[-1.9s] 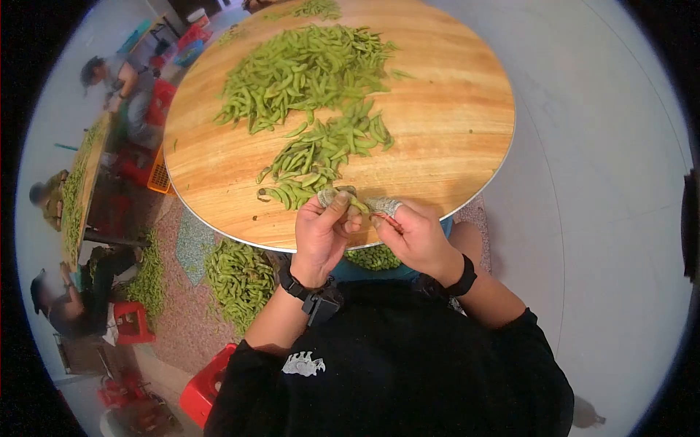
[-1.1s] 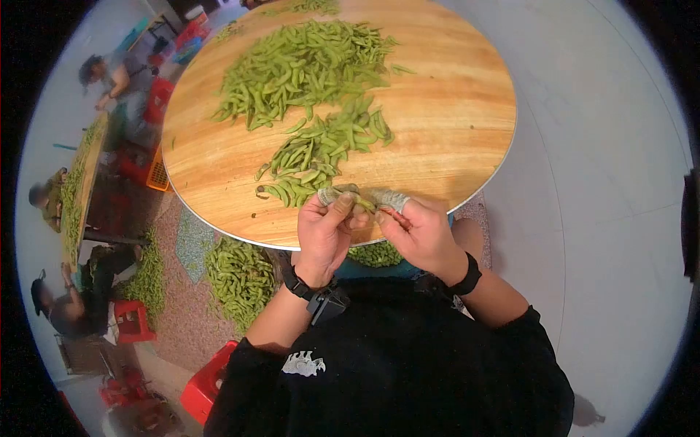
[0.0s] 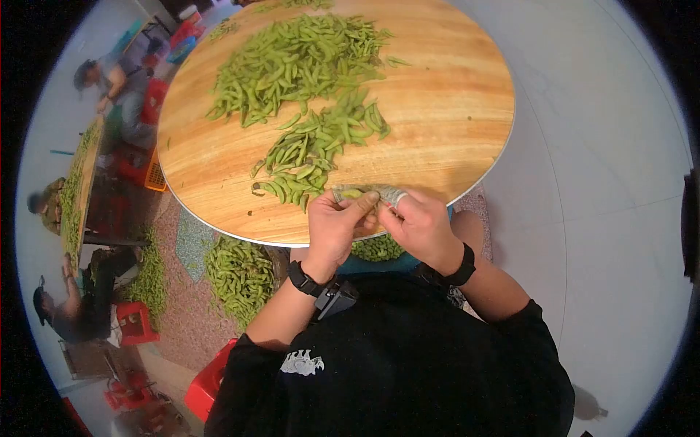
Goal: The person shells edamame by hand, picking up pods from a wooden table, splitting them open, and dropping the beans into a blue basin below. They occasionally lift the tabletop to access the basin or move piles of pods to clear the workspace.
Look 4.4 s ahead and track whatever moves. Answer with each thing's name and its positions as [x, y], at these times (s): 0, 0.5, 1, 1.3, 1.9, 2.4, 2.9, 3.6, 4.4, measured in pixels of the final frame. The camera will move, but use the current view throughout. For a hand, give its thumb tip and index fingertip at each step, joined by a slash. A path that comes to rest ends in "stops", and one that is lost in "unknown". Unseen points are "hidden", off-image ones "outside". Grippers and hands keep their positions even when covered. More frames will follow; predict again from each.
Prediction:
small red shelling blade: [392, 211] [397, 195] [386, 214] [384, 213] [387, 227] [390, 232] [401, 224] [409, 172] [415, 180]
green edamame pod: [357, 196] [368, 199] [367, 210] [368, 214] [365, 229] [368, 230] [363, 227] [320, 225] [332, 200]
left hand: [368, 194]/[367, 196] [368, 205]/[366, 205] [364, 219]/[357, 226] [366, 225]/[357, 228] [362, 230]/[367, 233] [363, 228]/[368, 225] [353, 226]/[359, 224] [316, 212]/[322, 208] [353, 202]/[352, 197]
right hand: [383, 203]/[396, 207] [386, 206]/[400, 212] [378, 217]/[392, 214] [379, 218]/[390, 216] [381, 229]/[395, 228] [377, 239]/[398, 233] [379, 239]/[390, 223] [404, 180]/[411, 176] [400, 183]/[405, 176]

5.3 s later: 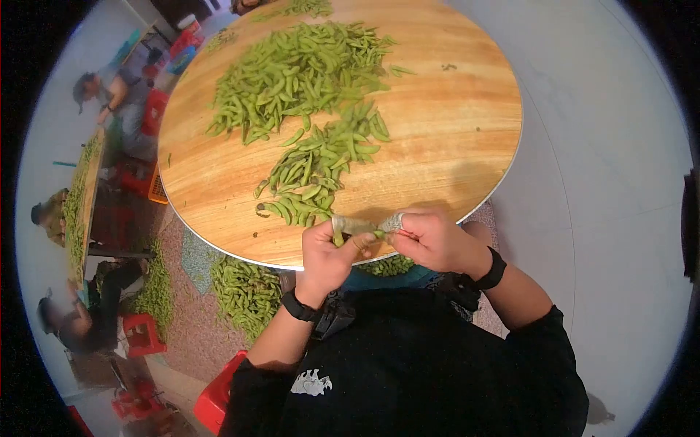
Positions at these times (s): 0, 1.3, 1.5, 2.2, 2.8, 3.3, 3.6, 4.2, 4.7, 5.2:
small red shelling blade: [405, 234] [420, 244] [403, 131] [395, 197] [387, 228] [387, 230] [390, 227] [401, 242] [395, 259] [408, 253]
green edamame pod: [374, 234] [347, 230] [339, 236] hidden hidden hidden hidden hidden hidden hidden
green edamame pod: hidden hidden hidden [364, 205] [361, 221] [365, 226] [365, 233] [369, 240] stops
left hand: [367, 232]/[366, 228] [338, 229]/[346, 218] [328, 226]/[340, 216] [352, 197]/[354, 189] [347, 209]/[347, 207] [356, 217]/[354, 214] [360, 228]/[359, 222] [365, 246]/[372, 232] [364, 243]/[369, 239] [370, 246]/[374, 236]
right hand: [395, 238]/[400, 239] [407, 247]/[418, 234] [394, 147]/[406, 142] [383, 208]/[383, 189] [381, 235]/[382, 224] [382, 234]/[390, 230] [383, 237]/[398, 239] [384, 241]/[390, 252] [388, 260]/[390, 248] [392, 252]/[411, 252]

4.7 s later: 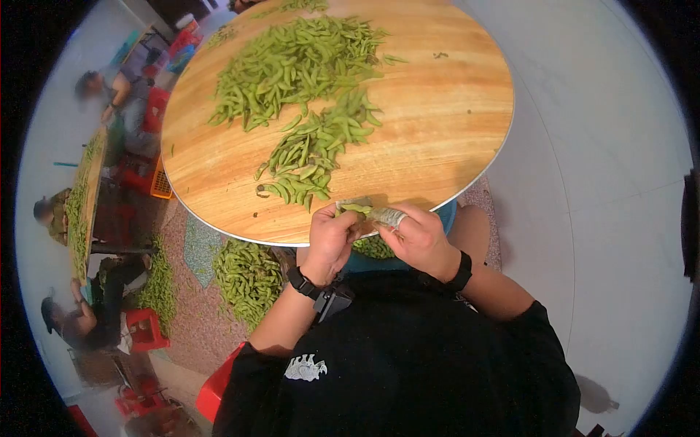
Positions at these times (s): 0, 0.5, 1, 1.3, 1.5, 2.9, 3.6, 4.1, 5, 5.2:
small red shelling blade: [387, 227] [400, 223] [397, 207] [397, 228] [396, 211] [395, 208] [383, 221] [392, 207] [366, 129] [359, 111]
green edamame pod: [359, 209] [361, 212] [358, 209] [363, 215] [362, 216] [367, 221] [352, 212] [359, 216] hidden hidden
left hand: [357, 214]/[362, 210] [363, 217]/[367, 208] [363, 211]/[362, 202] [362, 217]/[361, 213] [366, 218]/[369, 208] [364, 223]/[371, 220] [360, 213]/[361, 204] [361, 224]/[363, 213] [233, 232]/[225, 223] [294, 180]/[296, 170]
right hand: [380, 229]/[381, 215] [384, 222]/[402, 221] [377, 217]/[384, 200] [381, 226]/[386, 212] [381, 221]/[386, 210] [375, 218]/[382, 204] [376, 228]/[379, 215] [377, 224]/[383, 217] [347, 127]/[352, 119] [346, 128]/[346, 113]

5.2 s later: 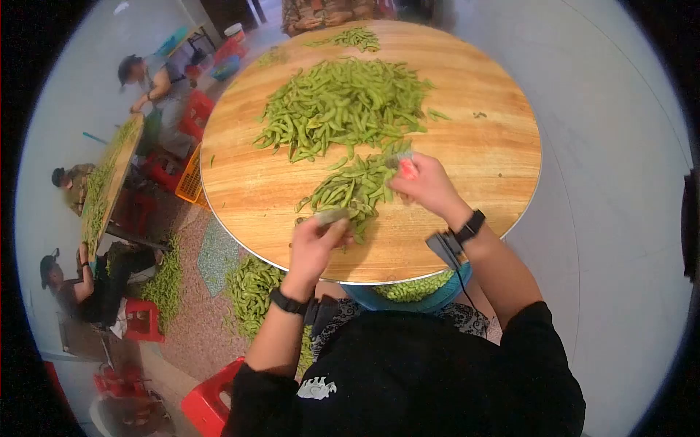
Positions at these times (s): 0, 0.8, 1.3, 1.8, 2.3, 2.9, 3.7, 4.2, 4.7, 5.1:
small red shelling blade: [408, 168] [418, 246] [425, 251] [426, 274] [409, 195] [409, 177] [417, 160] [402, 160] [411, 152] [422, 241]
green edamame pod: [388, 189] [389, 230] [394, 250] [394, 266] [354, 262] [373, 253] [376, 261] [338, 267] hidden hidden
green edamame pod: hidden hidden hidden hidden hidden hidden hidden hidden [393, 153] [395, 238]
left hand: [342, 224]/[345, 215] [384, 227]/[385, 221] [393, 253]/[394, 246] [389, 267]/[392, 263] [353, 247]/[359, 242] [369, 234]/[387, 238] [381, 242]/[389, 243] [330, 250]/[342, 248] [286, 265]/[278, 246] [389, 240]/[393, 232]
right hand: [395, 183]/[396, 169] [410, 249]/[414, 250] [414, 256]/[414, 263] [410, 270]/[408, 276] [406, 202]/[411, 198] [400, 192]/[402, 186] [420, 167]/[424, 157] [406, 166]/[402, 160] [402, 157]/[399, 148] [406, 244]/[407, 241]

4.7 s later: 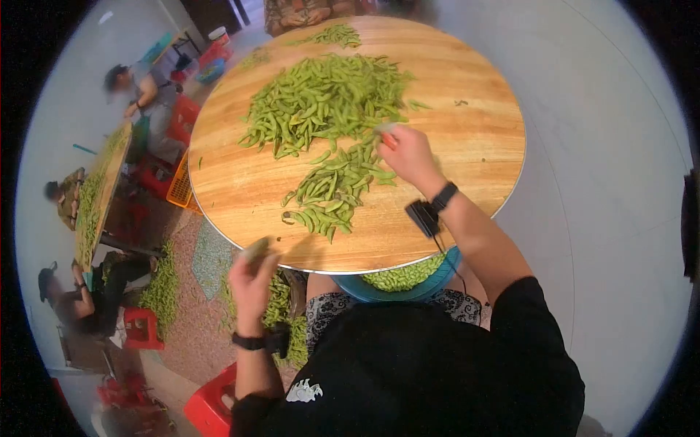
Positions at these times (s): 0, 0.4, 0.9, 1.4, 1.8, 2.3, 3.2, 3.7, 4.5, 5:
small red shelling blade: [389, 140] [403, 225] [405, 236] [403, 247] [410, 241] [404, 259] [401, 255] [411, 274] [375, 228] [404, 246]
green edamame pod: [372, 142] [376, 224] [370, 233] [370, 237] [372, 247] [379, 261] [379, 272] [340, 287] hidden hidden
green edamame pod: hidden hidden hidden hidden hidden hidden hidden hidden [349, 229] [372, 231]
left hand: [273, 256]/[264, 238] [370, 225]/[374, 217] [369, 237]/[369, 225] [377, 240]/[376, 232] [373, 250]/[374, 251] [381, 268]/[379, 271] [377, 254]/[381, 267] [335, 278]/[332, 282] [348, 230]/[350, 226] [362, 227]/[368, 225]
right hand: [381, 145]/[377, 137] [387, 229]/[389, 226] [396, 240]/[401, 235] [395, 244]/[403, 241] [399, 253]/[402, 246] [391, 270]/[388, 256] [388, 272]/[384, 261] [405, 281]/[405, 271] [366, 237]/[373, 227] [392, 246]/[402, 247]

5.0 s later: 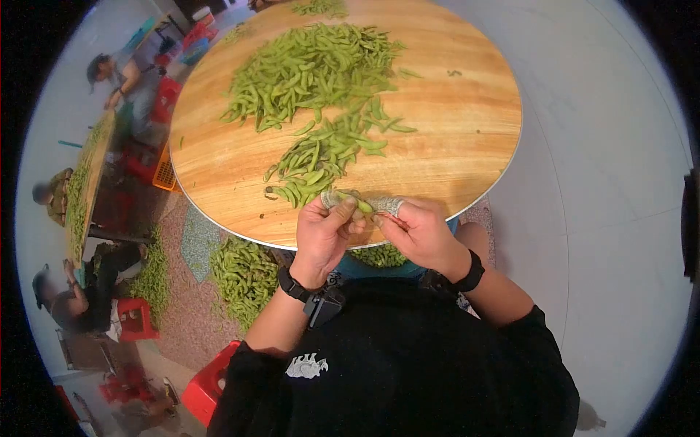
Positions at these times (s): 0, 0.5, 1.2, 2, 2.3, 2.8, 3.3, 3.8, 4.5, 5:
small red shelling blade: [394, 220] [400, 237] [399, 224] [398, 211] [399, 213] [396, 220] [395, 224] [391, 232] [379, 159] [371, 121]
green edamame pod: [359, 203] [375, 231] [318, 225] hidden hidden hidden hidden hidden hidden hidden
green edamame pod: hidden hidden hidden [364, 198] [368, 202] [361, 208] [368, 218] [369, 233] [321, 241] [333, 235]
left hand: [347, 199]/[354, 197] [358, 231]/[366, 228] [319, 220]/[324, 213] [346, 189]/[352, 186] [352, 193]/[357, 188] [374, 210]/[371, 204] [366, 219]/[368, 226] [374, 233]/[373, 242] [320, 246]/[330, 238] [335, 222]/[341, 214]
right hand: [381, 220]/[392, 222] [382, 222]/[377, 231] [376, 145]/[381, 142] [386, 212]/[395, 215] [387, 212]/[399, 216] [390, 215]/[405, 219] [387, 232]/[388, 226] [379, 236]/[379, 221] [400, 243]/[409, 235] [368, 133]/[371, 124]

